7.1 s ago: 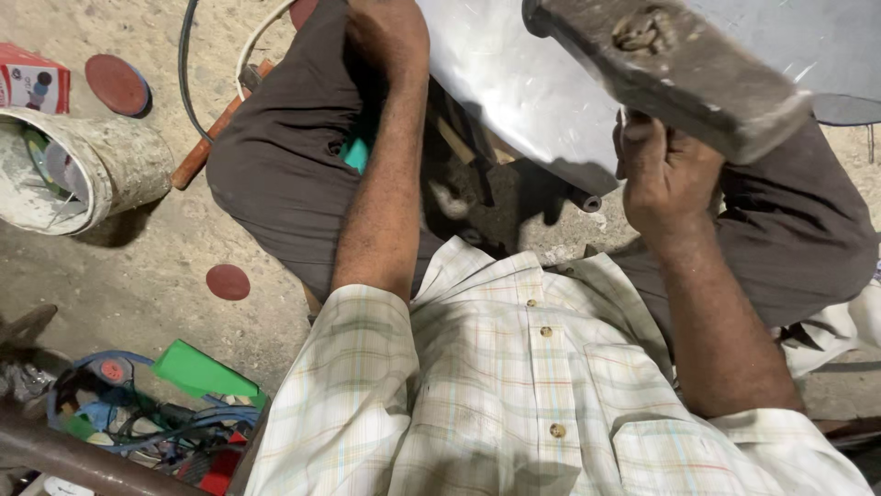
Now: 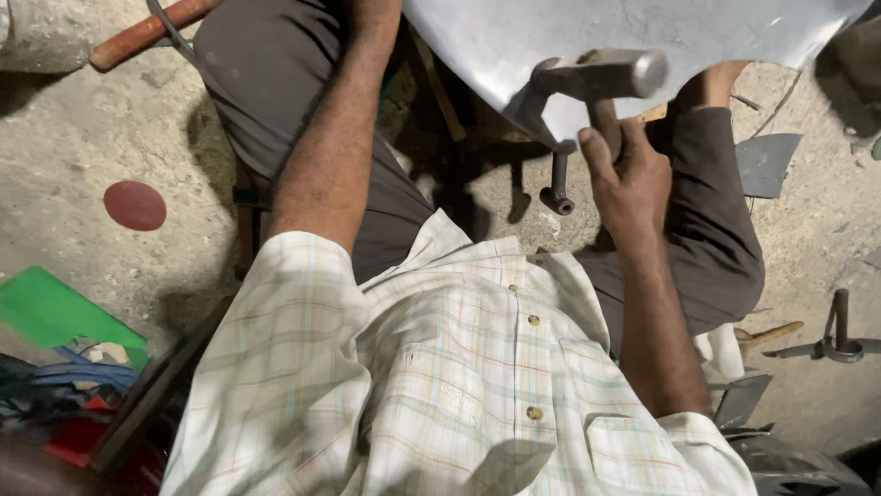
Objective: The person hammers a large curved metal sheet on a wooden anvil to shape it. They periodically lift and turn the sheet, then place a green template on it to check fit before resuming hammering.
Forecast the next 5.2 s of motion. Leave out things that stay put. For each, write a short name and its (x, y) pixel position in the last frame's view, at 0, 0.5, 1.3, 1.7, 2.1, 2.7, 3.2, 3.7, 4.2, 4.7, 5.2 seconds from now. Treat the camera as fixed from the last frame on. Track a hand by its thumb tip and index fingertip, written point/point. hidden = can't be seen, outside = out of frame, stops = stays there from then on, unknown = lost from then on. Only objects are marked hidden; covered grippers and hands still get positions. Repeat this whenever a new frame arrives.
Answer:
large curved metal sheet: hidden hidden outside outside outside (654, 31) (641, 46) (626, 51) (656, 46) (600, 74) (575, 66)
steel hammer with wooden handle: (602, 85) (691, 55) (671, 42) (712, 54) (700, 94) (830, 81) (765, 23) (730, 66) (675, 75) (678, 42) (707, 29)
right hand: (604, 130)/(614, 146) (667, 115)/(652, 140) (671, 94)/(667, 92) (699, 107)/(691, 109) (678, 146)/(678, 154) (796, 143)/(744, 134) (738, 73)/(703, 92) (718, 107)/(690, 105) (678, 104)/(664, 109) (697, 80)/(683, 101) (703, 88)/(689, 96)

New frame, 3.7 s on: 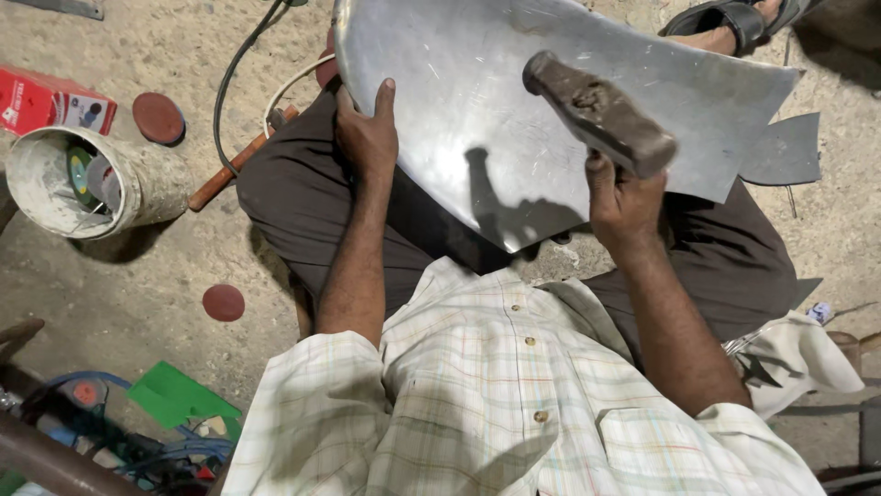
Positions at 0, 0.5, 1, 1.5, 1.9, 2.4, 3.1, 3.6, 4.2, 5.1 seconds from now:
large curved metal sheet: (544, 117) (568, 107) (528, 139) (506, 139) (498, 142) (494, 131) (501, 133) (509, 113) (501, 104) (589, 150)
steel hammer with wooden handle: (600, 117) (563, 133) (560, 108) (581, 92) (563, 113) (608, 93) (653, 124) (571, 113) (561, 99) hidden
left hand: (393, 83)/(359, 80) (424, 91)/(383, 83) (394, 111)/(370, 111) (371, 120)/(351, 118) (360, 125)/(343, 124) (351, 126)/(354, 142) (353, 126)/(357, 135) (362, 124)/(368, 135) (363, 126)/(376, 137) (509, 271)/(511, 264)
right hand: (595, 151)/(589, 150) (568, 155)/(573, 158) (581, 133)/(590, 146) (593, 135)/(595, 141) (596, 138)/(597, 140) (607, 143)/(610, 157) (628, 158)/(618, 169) (578, 145)/(583, 155) (566, 143)/(589, 153) (741, 312)/(754, 309)

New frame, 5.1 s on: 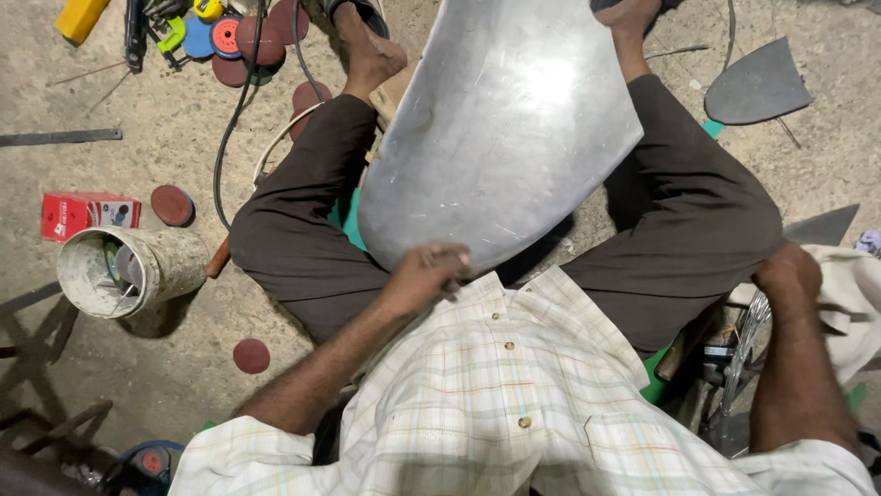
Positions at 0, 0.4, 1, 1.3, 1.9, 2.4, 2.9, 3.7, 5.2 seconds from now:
large curved metal sheet: (502, 124) (533, 132) (505, 155) (504, 149) (503, 128) (483, 136) (500, 83) (485, 80) (485, 142)
left hand: (459, 258)/(464, 252) (414, 188)/(400, 184) (399, 186)/(396, 213) (380, 158)/(395, 171) (352, 144)/(368, 153) (368, 188)/(351, 180) (513, 123)/(500, 62) (557, 149)/(544, 87) (372, 204)/(357, 205)
right hand: (748, 253)/(764, 248) (819, 228)/(821, 215) (606, 177)/(625, 149) (623, 152)/(645, 121) (652, 106)/(668, 74) (566, 197)/(583, 176) (563, 173)/(576, 157) (561, 179)/(571, 161) (664, 260)/(660, 256)

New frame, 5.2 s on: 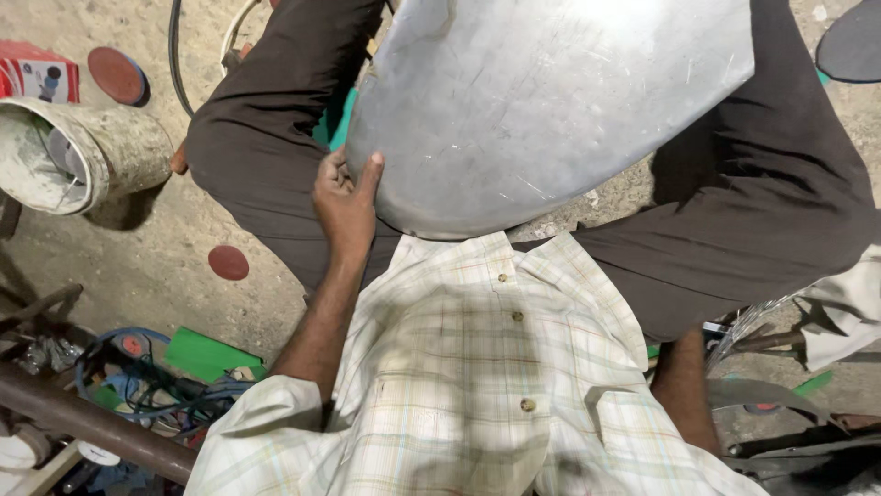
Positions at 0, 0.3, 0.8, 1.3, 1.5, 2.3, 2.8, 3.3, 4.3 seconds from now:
large curved metal sheet: (537, 90) (524, 88) (511, 22) outside outside (498, 2) outside outside (483, 25)
steel hammer with wooden handle: hidden hidden hidden (779, 270) (779, 270) outside (650, 142) (585, 11) (813, 40)
left hand: (377, 155)/(357, 147) (360, 98)/(359, 128) outside (325, 12)/(339, 33) (323, 21)/(331, 63) outside (362, 11)/(354, 35) outside outside/(323, 20)
right hand: (697, 250)/(692, 242) (666, 245)/(663, 238) (670, 246)/(675, 239) (667, 263)/(702, 254) (737, 248)/(742, 239) (875, 314)/(869, 300) (621, 180)/(626, 174) (589, 63)/(597, 65) (687, 119)/(670, 110)

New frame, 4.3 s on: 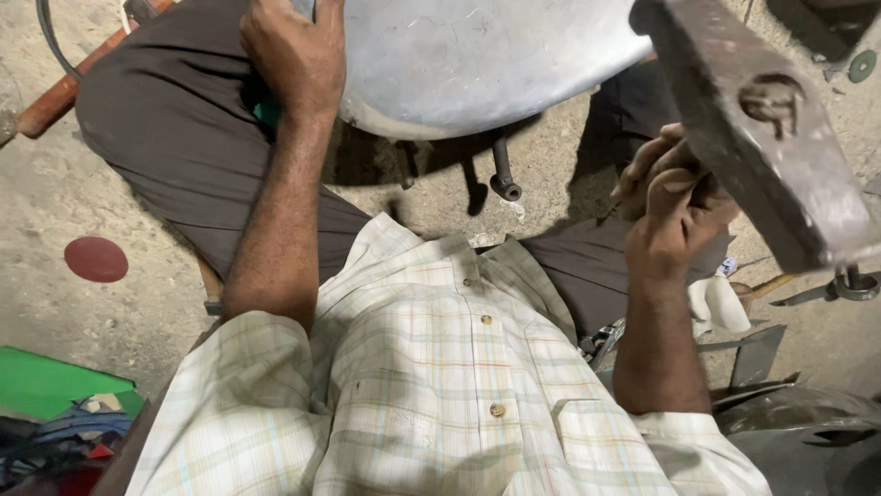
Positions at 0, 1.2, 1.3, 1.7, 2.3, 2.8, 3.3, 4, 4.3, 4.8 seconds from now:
large curved metal sheet: (475, 55) (457, 43) (451, 51) (444, 69) (447, 83) (446, 83) (455, 78) (468, 90) (478, 90) (491, 74)
steel hammer with wooden handle: (750, 131) (585, 32) (653, 35) (641, 62) (629, 137) (571, 112) (514, 77) (684, 122) (615, 69) (665, 35)
left hand: outside/(309, 9) outside outside outside/(302, 22) (320, 11)/(322, 52) (329, 10)/(330, 38) (345, 36)/(328, 23) (343, 45)/(329, 33) (356, 49)/(336, 43) (369, 59)/(367, 75)
right hand: (663, 173)/(644, 162) (580, 96)/(571, 112) (614, 105)/(594, 109) (612, 136)/(595, 137) (589, 157)/(574, 156) (561, 147)/(550, 148) (549, 122)/(544, 129) (597, 120)/(571, 116) (610, 101)/(591, 92) (609, 106)/(586, 92)

